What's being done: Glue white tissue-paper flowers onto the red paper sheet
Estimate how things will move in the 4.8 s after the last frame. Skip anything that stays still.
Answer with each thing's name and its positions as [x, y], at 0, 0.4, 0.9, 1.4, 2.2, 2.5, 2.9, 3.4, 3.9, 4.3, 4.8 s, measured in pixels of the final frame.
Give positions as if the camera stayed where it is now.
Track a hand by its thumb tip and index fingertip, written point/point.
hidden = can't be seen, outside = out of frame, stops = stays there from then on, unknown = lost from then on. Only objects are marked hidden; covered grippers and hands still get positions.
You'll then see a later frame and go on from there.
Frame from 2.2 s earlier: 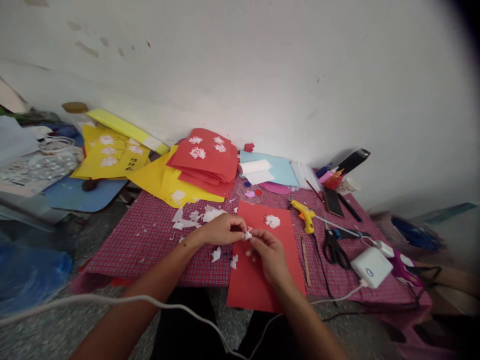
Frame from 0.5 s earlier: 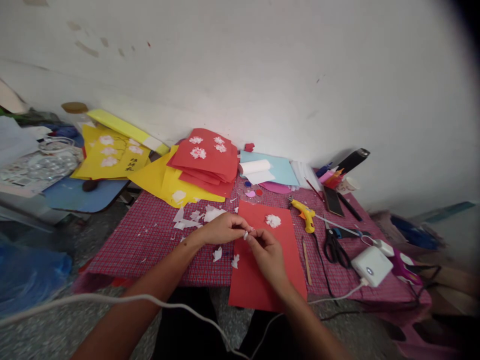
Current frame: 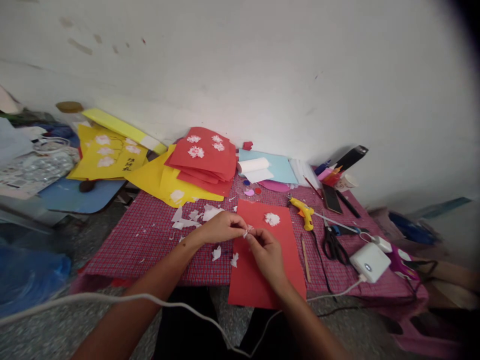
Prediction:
right hand: [247, 235]/[247, 236] [248, 233]/[249, 236] [249, 233]/[249, 239] [247, 234]/[246, 239] [255, 226]/[254, 235] [254, 225]/[253, 234] [254, 228]/[253, 232] [249, 233]/[249, 232] [250, 231]/[250, 233] [252, 232]/[252, 233] [302, 217]/[307, 223]

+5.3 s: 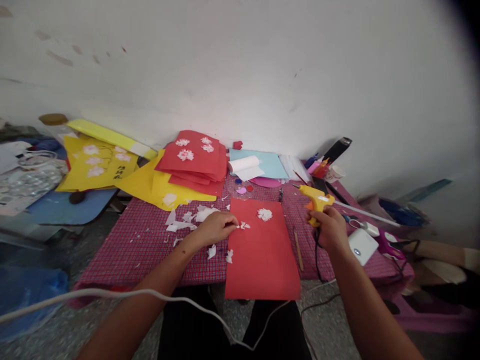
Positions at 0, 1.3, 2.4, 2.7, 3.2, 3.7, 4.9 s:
yellow hot glue gun: [317, 199] [272, 242] [253, 245] [255, 241] stops
right hand: [311, 211]/[314, 210] [269, 255]/[270, 252] [254, 252]/[256, 251] [255, 249]/[256, 247] stops

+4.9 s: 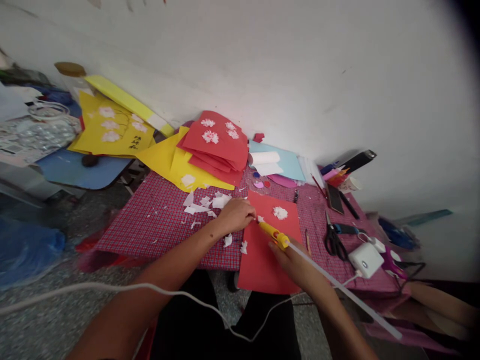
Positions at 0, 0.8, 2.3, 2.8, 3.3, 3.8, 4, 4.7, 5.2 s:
yellow hot glue gun: [275, 235] [280, 235] [300, 237] stops
white tissue petal piece: [228, 240] [228, 240] [228, 240] [228, 240] [228, 245] [228, 245] [228, 245] [249, 227] [258, 221]
left hand: [252, 217]/[254, 218] [254, 219]/[255, 219] [236, 227]/[236, 230] [229, 239]/[232, 235] [229, 247]/[227, 249] [230, 247]/[225, 249] [230, 247]/[226, 248] [247, 228]/[248, 232] [255, 223]/[258, 219]
right hand: [273, 243]/[272, 245] [279, 244]/[273, 240] [293, 244]/[292, 256] [293, 245]/[291, 257] stops

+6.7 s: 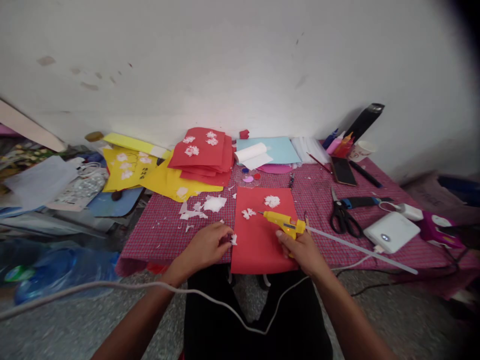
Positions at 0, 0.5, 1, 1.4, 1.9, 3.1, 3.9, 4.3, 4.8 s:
crumpled white tissue piece: [234, 239] [233, 242] [232, 240] [233, 237] [228, 236] [232, 231] [249, 224] [251, 224] [252, 220]
left hand: [228, 242]/[233, 237] [231, 240]/[233, 244] [227, 244]/[237, 238] [230, 242]/[232, 245] [228, 236]/[228, 239] [230, 231]/[232, 234] [246, 226]/[247, 221] [251, 225]/[248, 227] [250, 221]/[247, 226]
right hand: [278, 231]/[283, 245] [278, 232]/[282, 246] [278, 232]/[282, 244] [278, 232]/[281, 245] [277, 231]/[283, 247] [278, 232]/[281, 246] [279, 233]/[279, 240] [279, 232]/[278, 239] [278, 231]/[275, 235]

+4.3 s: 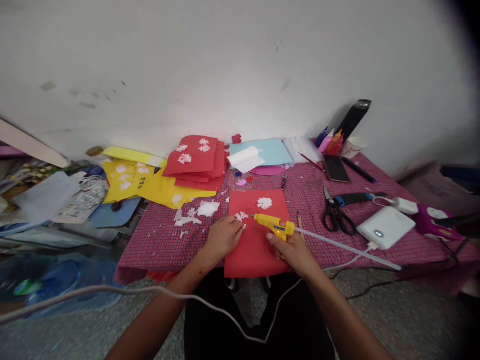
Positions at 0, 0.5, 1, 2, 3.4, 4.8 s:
yellow hot glue gun: [275, 225] [273, 225] [267, 227] [261, 224] [264, 224] [296, 183]
left hand: [243, 228]/[241, 230] [242, 224]/[240, 229] [240, 222]/[239, 228] [238, 222]/[238, 226] [237, 222]/[238, 226] [221, 223]/[226, 223]
right hand: [268, 234]/[269, 241] [267, 233]/[265, 237] [266, 235]/[261, 227] [261, 233]/[255, 222] [264, 233]/[257, 220] [289, 187]/[292, 183]

